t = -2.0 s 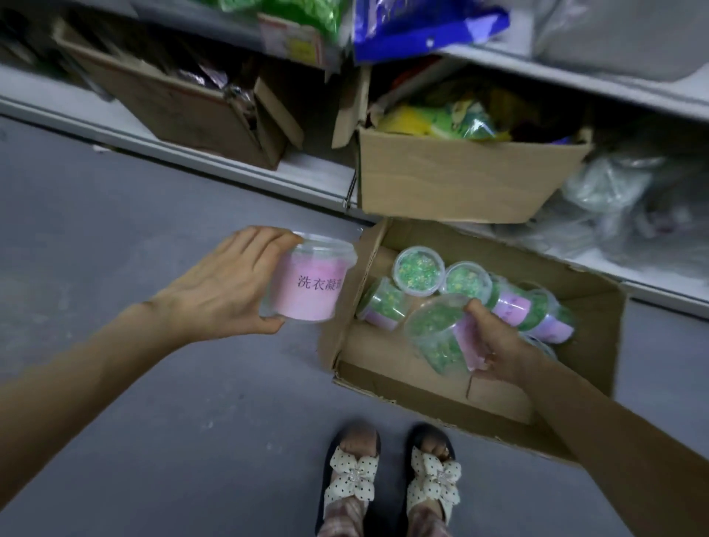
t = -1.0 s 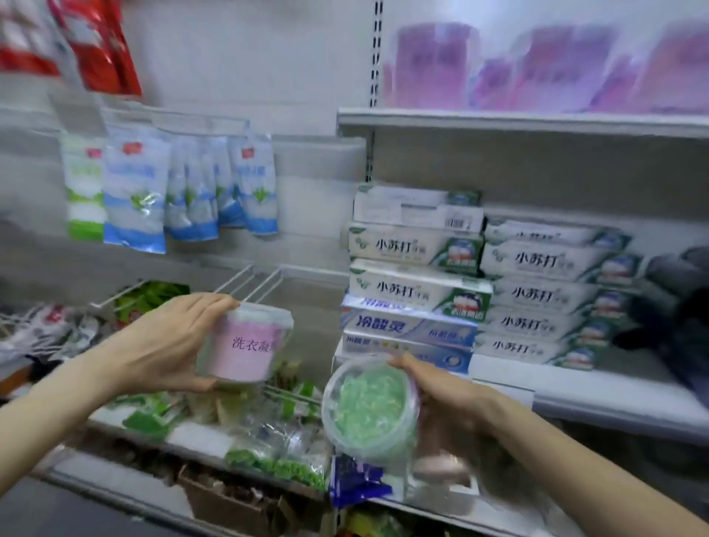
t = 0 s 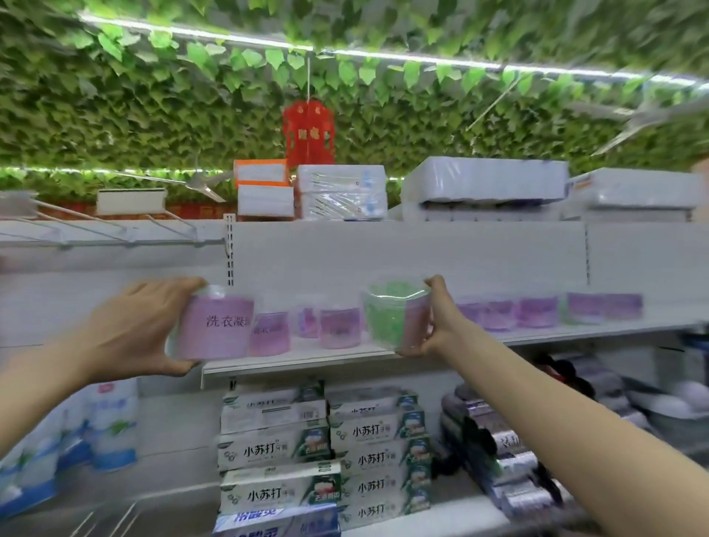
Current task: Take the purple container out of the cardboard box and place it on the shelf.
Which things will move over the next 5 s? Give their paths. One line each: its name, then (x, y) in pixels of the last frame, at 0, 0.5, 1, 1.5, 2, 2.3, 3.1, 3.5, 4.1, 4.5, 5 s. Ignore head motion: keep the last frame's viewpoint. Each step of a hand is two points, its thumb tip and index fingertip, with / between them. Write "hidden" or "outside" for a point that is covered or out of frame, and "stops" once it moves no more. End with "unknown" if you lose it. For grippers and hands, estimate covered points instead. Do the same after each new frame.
clear laundry pod tub with purple label: (215, 323) (404, 293) (579, 284) (641, 270) (624, 271) (644, 267) (670, 263) (657, 268) (639, 263) (632, 272) (639, 272)
clear laundry pod tub with purple label: (399, 317) (598, 296) outside outside outside outside outside outside outside (676, 290) (677, 292)
left hand: (197, 364)/(192, 291) (401, 324)/(387, 256) (589, 315)/(568, 244) (648, 297)/(628, 239) (630, 293)/(608, 248) (650, 288)/(633, 246) (697, 282)/(664, 240) (678, 285)/(656, 247) (663, 279)/(641, 244) (656, 284)/(638, 249) (665, 284)/(645, 249)
right hand: (420, 282)/(403, 306) (630, 270)/(581, 294) outside outside outside outside outside outside (692, 267)/(679, 266) (654, 281)/(667, 283) (659, 272)/(660, 284)

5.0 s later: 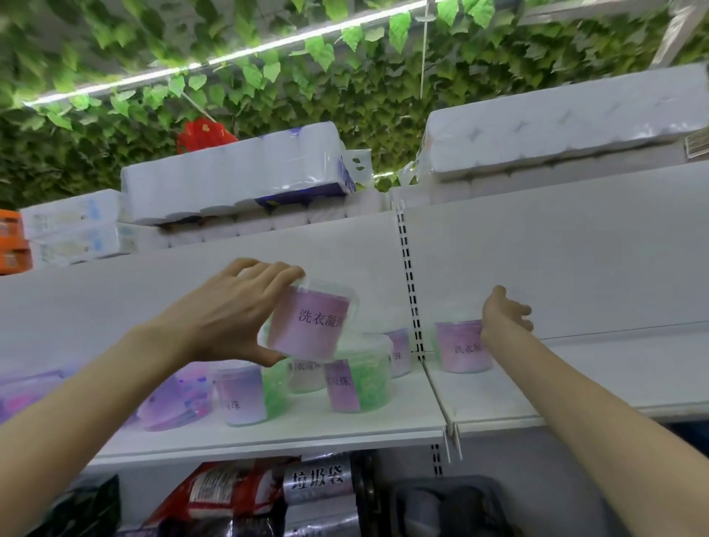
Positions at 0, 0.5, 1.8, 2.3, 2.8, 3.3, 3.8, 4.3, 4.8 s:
clear laundry pod tub with purple label: (309, 321) (457, 299) (461, 359) (460, 353) (460, 353) (460, 353) (460, 353) (460, 353) hidden
left hand: (293, 358)/(290, 277) (425, 345)/(422, 251) (270, 381)/(284, 309) (226, 391)/(258, 318) (167, 442)/(201, 370) (40, 530)/(100, 419) outside outside outside
right hand: (501, 292)/(526, 314) (526, 242)/(464, 258) (441, 366)/(471, 315) (478, 335)/(494, 298) (405, 412)/(439, 344) (387, 448)/(408, 387) outside/(268, 481) outside/(112, 519) outside

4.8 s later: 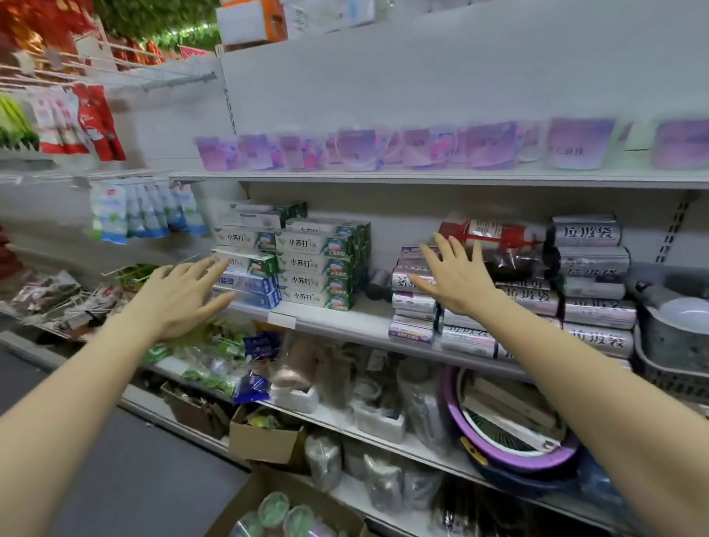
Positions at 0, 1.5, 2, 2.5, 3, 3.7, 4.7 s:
left hand: (241, 292)/(231, 250) (161, 245)/(168, 218) (177, 266)/(188, 241) (192, 259)/(201, 237) (193, 283)/(208, 266) (209, 406)/(227, 395) (205, 495)/(213, 482)
right hand: (410, 275)/(422, 242) (273, 266)/(300, 241) (289, 284)/(316, 261) (289, 281)/(318, 262) (257, 310)/(289, 298) (261, 428)/(286, 423) (227, 527)/(247, 517)

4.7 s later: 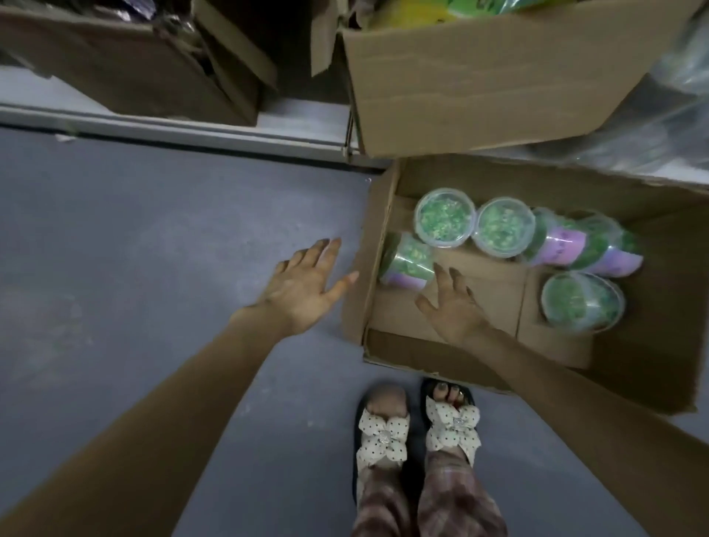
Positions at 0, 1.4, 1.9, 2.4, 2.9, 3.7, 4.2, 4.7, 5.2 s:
clear laundry pod tub with purple label: (408, 262) (416, 264) (386, 256) (320, 228) (313, 239) (257, 221) hidden hidden hidden
clear laundry pod tub with purple label: (444, 218) (444, 218) (444, 218) (444, 218) (427, 222) (521, 195) hidden hidden hidden
left hand: (352, 271)/(338, 232) (394, 299)/(409, 222) (392, 276)/(370, 216) (323, 255)/(293, 198) (317, 267)/(286, 209) (216, 282)/(214, 160) unknown
right hand: (416, 293)/(435, 260) (441, 235)/(415, 264) (440, 231)/(406, 268) (437, 219)/(451, 234) (432, 210)/(432, 224) (546, 131)/(534, 170) unknown

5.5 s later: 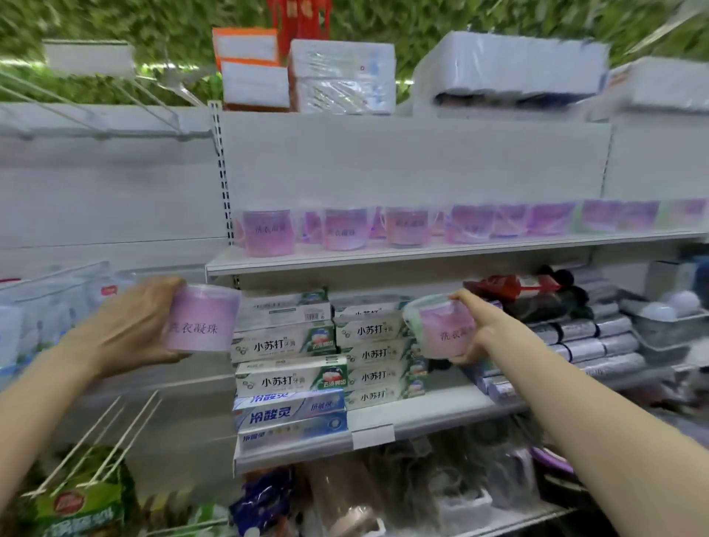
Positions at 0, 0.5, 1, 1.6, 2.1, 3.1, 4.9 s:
clear laundry pod tub with purple label: (204, 318) (331, 231) (513, 214) (601, 189) (651, 199) outside outside
clear laundry pod tub with purple label: (441, 326) (578, 249) outside outside outside outside (670, 208)
left hand: (186, 363)/(177, 292) (306, 278)/(299, 200) (479, 256)/(481, 183) (593, 218)/(584, 167) (644, 221)/(646, 170) outside (702, 180)/outside
right hand: (438, 299)/(444, 320) (592, 211)/(572, 241) outside outside outside outside (683, 193)/(672, 202)

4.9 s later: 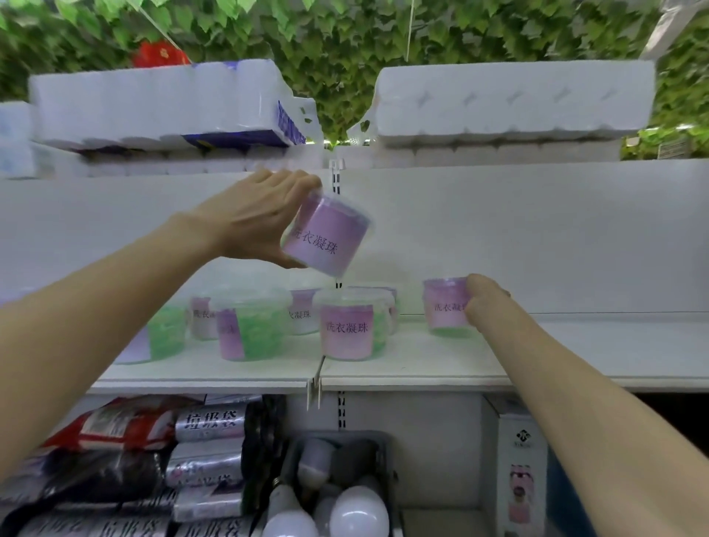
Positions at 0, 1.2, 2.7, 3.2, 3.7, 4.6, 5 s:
clear laundry pod tub with purple label: (326, 234) (394, 255) (443, 332) (443, 332) (443, 332) hidden hidden
clear laundry pod tub with purple label: (450, 304) (416, 320) hidden hidden hidden hidden hidden
left hand: (302, 268)/(308, 193) (373, 300)/(371, 209) (154, 297)/(183, 240) (43, 345)/(71, 279) outside unknown
right hand: (462, 279)/(472, 292) (373, 239)/(424, 224) (405, 271)/(437, 253) (294, 377)/(357, 298) (180, 478)/(257, 375) outside outside

